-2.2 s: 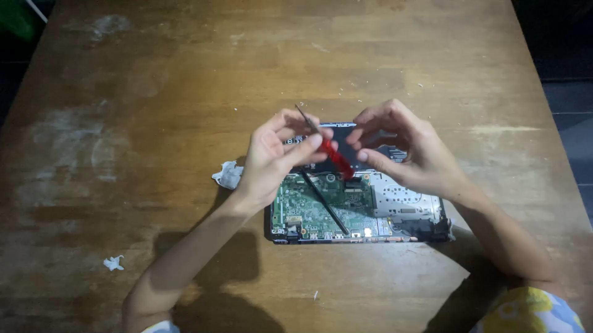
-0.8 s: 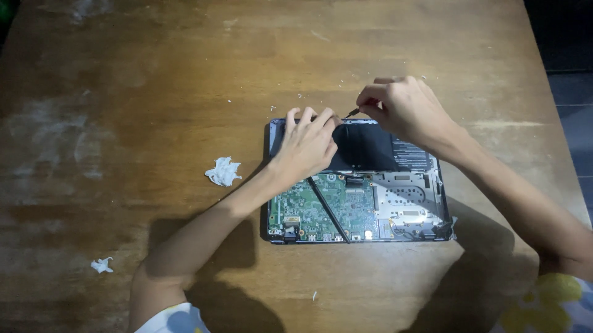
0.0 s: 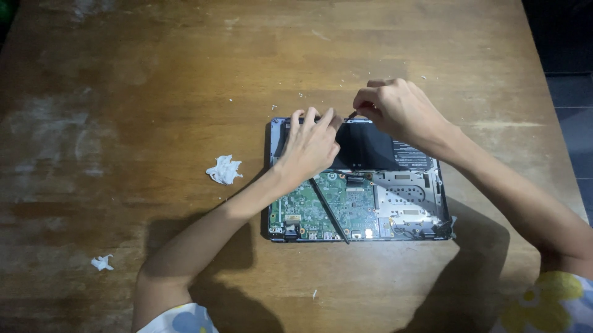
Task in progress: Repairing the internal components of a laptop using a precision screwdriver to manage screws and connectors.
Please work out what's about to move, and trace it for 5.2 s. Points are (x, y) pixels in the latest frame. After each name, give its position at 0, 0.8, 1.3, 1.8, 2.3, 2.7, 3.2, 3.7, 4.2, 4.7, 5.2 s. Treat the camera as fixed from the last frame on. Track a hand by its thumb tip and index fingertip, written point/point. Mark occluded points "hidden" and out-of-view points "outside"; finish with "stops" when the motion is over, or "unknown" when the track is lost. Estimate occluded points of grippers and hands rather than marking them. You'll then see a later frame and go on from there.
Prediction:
red-handled precision screwdriver: (361, 109) (351, 113) (353, 108) (354, 108) (357, 107) (350, 112) stops
right hand: (362, 112)/(363, 111) (350, 107)/(365, 110) (355, 114)/(359, 107) (353, 112)/(364, 102) (353, 120)/(361, 106) (352, 108)/(369, 103) (352, 112)/(361, 105) (351, 115)/(363, 105) (348, 105)/(374, 101) (347, 109)/(371, 104) (352, 107)/(364, 100)

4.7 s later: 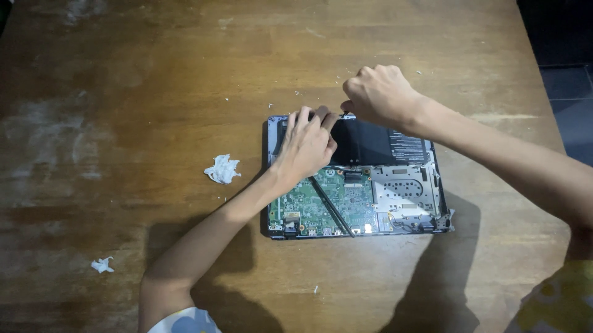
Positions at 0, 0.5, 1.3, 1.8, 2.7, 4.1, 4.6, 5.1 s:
red-handled precision screwdriver: (347, 111) (346, 109) (326, 147) (328, 193) (330, 202) (340, 194) (344, 208) (345, 217)
left hand: (329, 139)/(334, 117) (329, 138)/(335, 119) (328, 154)/(338, 147) (325, 184)/(338, 169) (338, 194)/(343, 188) (354, 197)/(355, 198) (355, 208)/(360, 209) (356, 217)/(362, 222)
right hand: (343, 106)/(368, 99) (348, 104)/(360, 96) (335, 144)/(328, 138) (336, 206)/(335, 189) (346, 175)/(345, 173) (341, 179)/(339, 176) (348, 174)/(346, 174) (354, 177)/(349, 177)

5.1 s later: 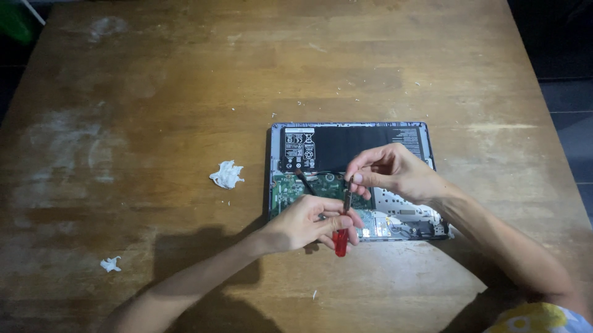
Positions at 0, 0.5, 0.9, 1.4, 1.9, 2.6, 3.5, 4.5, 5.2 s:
red-handled precision screwdriver: (344, 220) (345, 223) (343, 227) (341, 225) (325, 180) (301, 115) (291, 114) (278, 115) (277, 119)
left hand: (354, 219)/(360, 226) (355, 221)/(362, 229) (353, 223)/(361, 232) (349, 218)/(362, 228) (325, 171)/(342, 167) (256, 138)/(262, 122) (270, 140)/(275, 123) stops
right hand: (352, 181)/(347, 182) (356, 183)/(350, 186) (356, 182)/(352, 187) (355, 179)/(346, 183) (351, 196)/(358, 160) (311, 114)/(305, 111) (297, 113)/(297, 111) (279, 115)/(286, 110) (274, 118)/(292, 108)

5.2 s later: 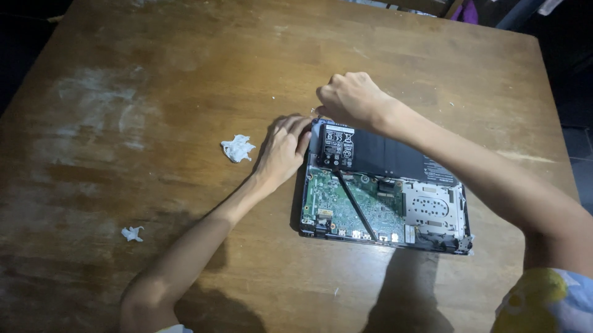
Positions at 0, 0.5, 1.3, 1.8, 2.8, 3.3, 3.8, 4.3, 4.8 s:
red-handled precision screwdriver: (320, 113) (324, 112) (323, 114) (322, 114) (319, 114) (320, 115) (347, 132) (382, 156) (381, 158)
left hand: (311, 133)/(314, 119) (309, 135)/(312, 122) (309, 133)/(311, 120) (308, 133)/(312, 120) (307, 132)/(311, 120) (308, 133)/(312, 119) (307, 134)/(312, 119) (380, 178)/(381, 163) (389, 161)/(395, 158)
right hand: (318, 111)/(336, 105) (331, 108)/(337, 99) (329, 103)/(340, 106) (311, 111)/(334, 104) (307, 112)/(327, 96) (314, 113)/(327, 94) (319, 114)/(329, 99) (385, 152)/(381, 163) (410, 158)/(405, 155)

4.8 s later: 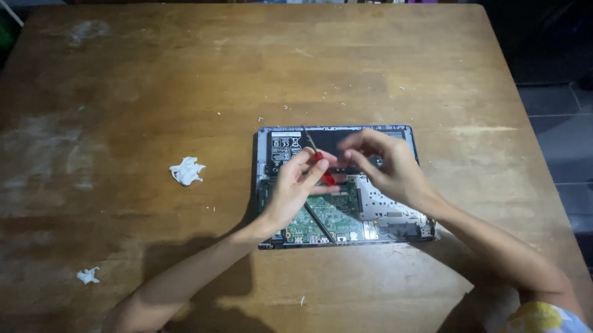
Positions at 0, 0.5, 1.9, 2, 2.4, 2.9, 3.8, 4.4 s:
red-handled precision screwdriver: (319, 159) (327, 179) (331, 187) (334, 191) (337, 193) (337, 191) (375, 146) (416, 147)
left hand: (325, 161)/(335, 156) (344, 188)/(337, 184) (342, 199)/(347, 197) (343, 204)/(350, 201) (345, 206)/(351, 203) (344, 203)/(350, 202) (373, 185)/(356, 145) (360, 262)/(334, 202)
right hand: (344, 155)/(339, 152) (332, 162)/(330, 159) (336, 175)/(335, 172) (344, 154)/(341, 155) (341, 156)/(336, 161) (340, 159)/(333, 162) (384, 173)/(386, 145) (424, 174)/(417, 157)

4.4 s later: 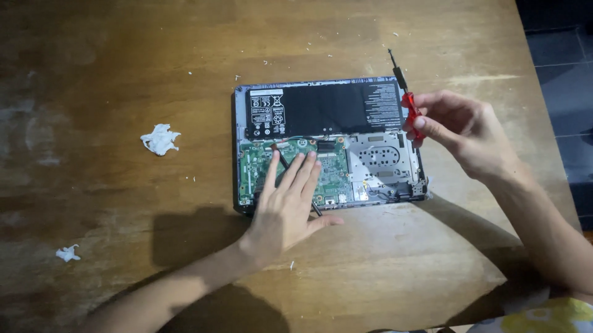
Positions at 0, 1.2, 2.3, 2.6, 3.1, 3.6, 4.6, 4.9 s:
red-handled precision screwdriver: (407, 97) (410, 125) (330, 169) (261, 190) (250, 180) (251, 184) (243, 196) hidden
thin black brush: (298, 182) (286, 111) (263, 128) stops
left hand: (347, 224)/(320, 163) (287, 116)/(295, 105) (264, 177)/(253, 100) (267, 178)/(256, 106) (244, 190)/(248, 119) (245, 192)/(248, 119) (230, 188)/(255, 125) (227, 186)/(255, 126)
right hand: (415, 127)/(408, 108) (422, 141)/(412, 138) (343, 174)/(331, 166) (266, 193)/(257, 183) (254, 179)/(255, 171) (261, 178)/(257, 176) (263, 180)/(257, 189) (267, 183)/(246, 191)

